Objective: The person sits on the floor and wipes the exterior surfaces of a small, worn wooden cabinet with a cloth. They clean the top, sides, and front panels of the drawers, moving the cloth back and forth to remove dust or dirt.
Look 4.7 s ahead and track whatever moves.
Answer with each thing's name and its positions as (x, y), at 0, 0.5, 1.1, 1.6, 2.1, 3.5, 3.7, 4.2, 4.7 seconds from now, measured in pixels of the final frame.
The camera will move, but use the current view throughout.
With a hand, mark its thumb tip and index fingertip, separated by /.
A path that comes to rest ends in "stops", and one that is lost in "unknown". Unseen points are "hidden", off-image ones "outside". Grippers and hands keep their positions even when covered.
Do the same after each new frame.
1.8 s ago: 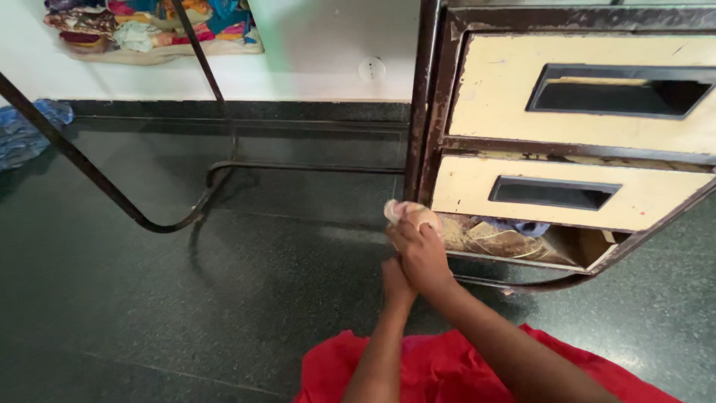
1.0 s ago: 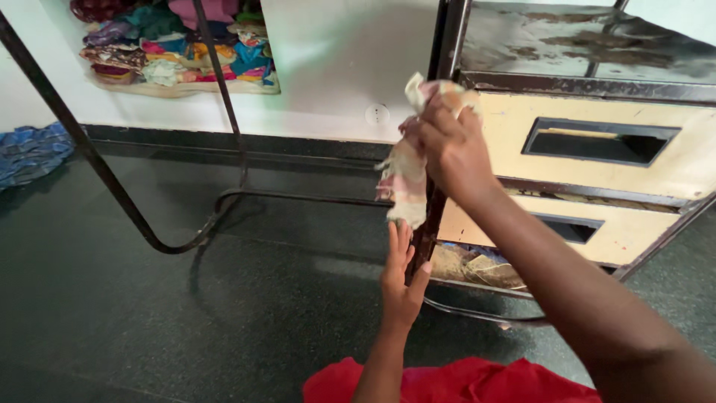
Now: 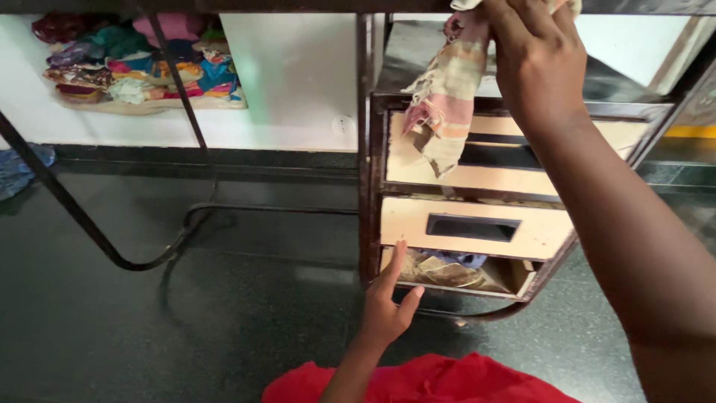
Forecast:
cream and pink checked cloth: (459, 73) (660, 42) (628, 14) (401, 11) (204, 3) (498, 12) (565, 14) (701, 10) (680, 68)
left hand: (418, 288)/(399, 244) (601, 181)/(651, 127) (513, 104)/(528, 24) (351, 86)/(339, 18) (217, 66)/(169, 17) (460, 87)/(467, 4) (505, 97)/(531, 15) (624, 108)/(680, 9) (647, 162)/(681, 100)
right hand: (514, 33)/(493, 3) (715, 21)/outside (649, 30)/(647, 12) (429, 47)/(414, 23) (263, 42)/(227, 12) (557, 54)/(532, 8) (628, 56)/(616, 10) outside (647, 149)/(650, 129)

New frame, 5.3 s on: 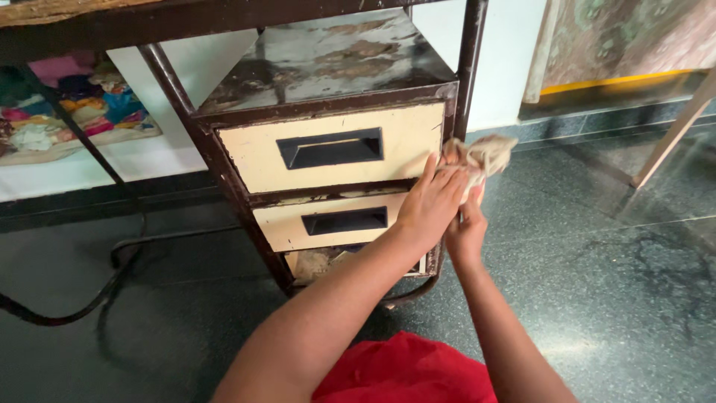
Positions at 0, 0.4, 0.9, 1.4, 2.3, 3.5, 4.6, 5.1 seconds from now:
cream and pink checked cloth: (477, 160) (465, 199) (482, 94) (480, 78) (469, 203) (465, 187) (469, 149) (453, 235)
left hand: (447, 211)/(466, 170) (445, 231)/(455, 207) (449, 152)/(473, 109) (445, 147)/(466, 104) (435, 246)/(450, 214) (435, 286)/(440, 243) (447, 272)/(442, 226) (435, 304)/(429, 268)
right hand: (453, 206)/(453, 197) (445, 237)/(449, 219) (469, 141)/(511, 104) (469, 136)/(479, 96) (439, 229)/(451, 210) (456, 209)/(464, 185) (464, 167)/(468, 153) (447, 249)/(456, 232)

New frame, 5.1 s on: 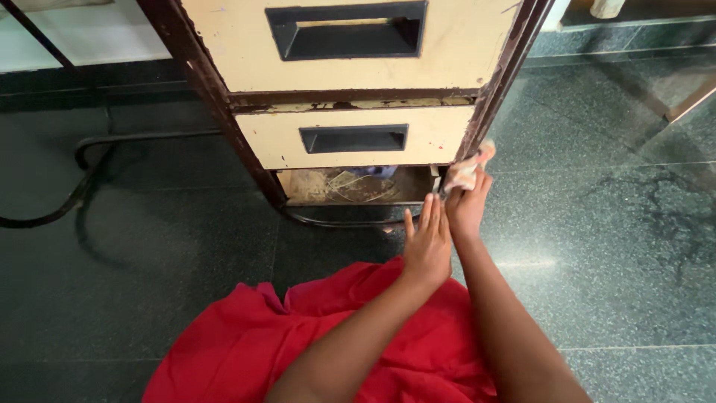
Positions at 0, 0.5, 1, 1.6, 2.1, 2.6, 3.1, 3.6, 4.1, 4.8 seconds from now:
cream and pink checked cloth: (469, 169) (455, 190) (413, 219) (437, 208) (373, 225) (457, 186) (445, 197) (422, 232) (415, 226) (406, 221)
left hand: (440, 244)/(439, 205) (424, 265)/(432, 231) (419, 257)/(411, 224) (408, 266)/(405, 219) (391, 244)/(370, 222) (440, 247)/(420, 206) (429, 254)/(409, 214) (416, 251)/(395, 218) (412, 248)/(394, 211) (403, 247)/(380, 211)
right hand: (459, 184)/(473, 166) (444, 202)/(457, 189) (406, 239)/(400, 217) (453, 200)/(449, 208) (388, 218)/(381, 221) (465, 187)/(473, 184) (441, 192)/(457, 195) (417, 222)/(427, 222) (425, 231)/(425, 231) (396, 222)/(389, 214)

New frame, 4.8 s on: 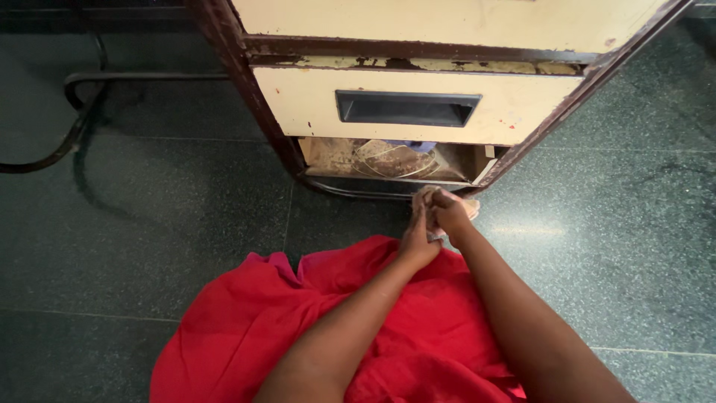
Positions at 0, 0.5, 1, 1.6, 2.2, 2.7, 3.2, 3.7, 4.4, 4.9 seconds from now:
cream and pink checked cloth: (443, 208) (465, 207) (510, 194) (546, 168) (542, 180) (598, 136) outside outside (615, 103) (656, 77)
left hand: (439, 239)/(417, 195) (437, 239)/(409, 209) (442, 253)/(418, 216) (470, 265)/(454, 214) (471, 266)/(457, 216) (511, 276)/(511, 211) (562, 278)/(576, 199) (544, 277)/(552, 199) (534, 279)/(540, 205) (563, 257)/(582, 166)
right hand: (432, 208)/(424, 198) (433, 213)/(439, 204) (477, 205)/(492, 189) (507, 197)/(527, 174) (505, 195)/(514, 192) (564, 149)/(579, 147) outside unknown

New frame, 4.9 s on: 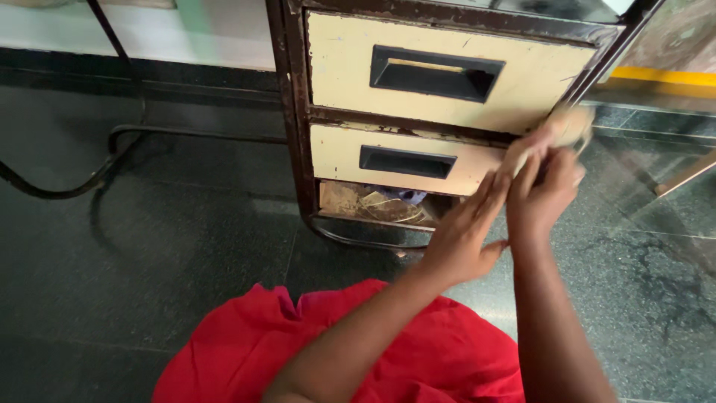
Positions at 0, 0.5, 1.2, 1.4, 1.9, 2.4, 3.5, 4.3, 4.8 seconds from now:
cream and pink checked cloth: (548, 137) (521, 117) (633, 31) (646, 62) (522, 30) (501, 116) (469, 28) (303, 25) (302, 84)
left hand: (506, 242)/(505, 174) (503, 170)/(553, 116) (536, 162)/(521, 104) (498, 117)/(507, 109) (524, 42)/outside (475, 146)/(503, 117) (401, 65)/(434, 34) (286, 90)/(263, 38) (315, 150)/(280, 98)
right hand: (534, 154)/(543, 157) (495, 132)/(515, 104) (658, 48)/(709, 30) (691, 64)/outside (546, 87)/(545, 55) (500, 147)/(504, 125) (506, 62)/(504, 38) (327, 73)/(312, 24) (329, 125)/(307, 85)

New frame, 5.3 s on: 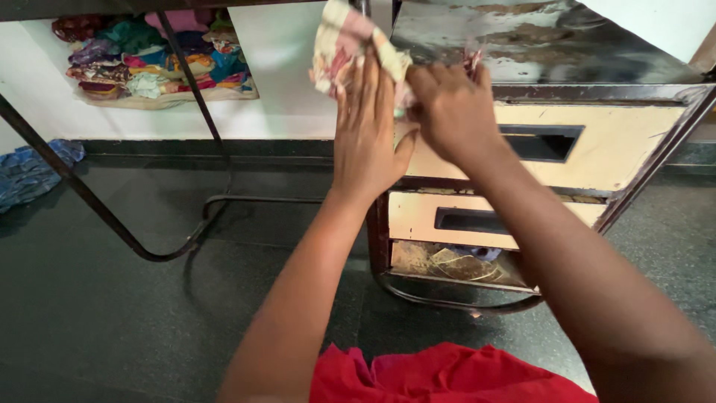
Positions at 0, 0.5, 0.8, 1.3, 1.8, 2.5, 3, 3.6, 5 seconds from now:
cream and pink checked cloth: (375, 62) (533, 79) (524, 70) (428, 58) (572, 38) (617, 36) (556, 32) (477, 59) (508, 36)
left hand: (414, 131)/(381, 64) (465, 139)/(462, 72) (461, 113)/(455, 63) (396, 74)/(401, 24) (419, 84)/(407, 71) (416, 81)/(405, 70) (415, 82)/(406, 71) (418, 84)/(409, 74) (413, 79)/(405, 68)
right hand: (419, 109)/(414, 73) (621, 56)/(652, 47) (530, 87)/(544, 61) (429, 62)/(424, 55) (480, 47)/(474, 38) (500, 52)/(483, 37) (619, 42)/(629, 34) (543, 59)/(528, 49) (529, 30)/(513, 12)

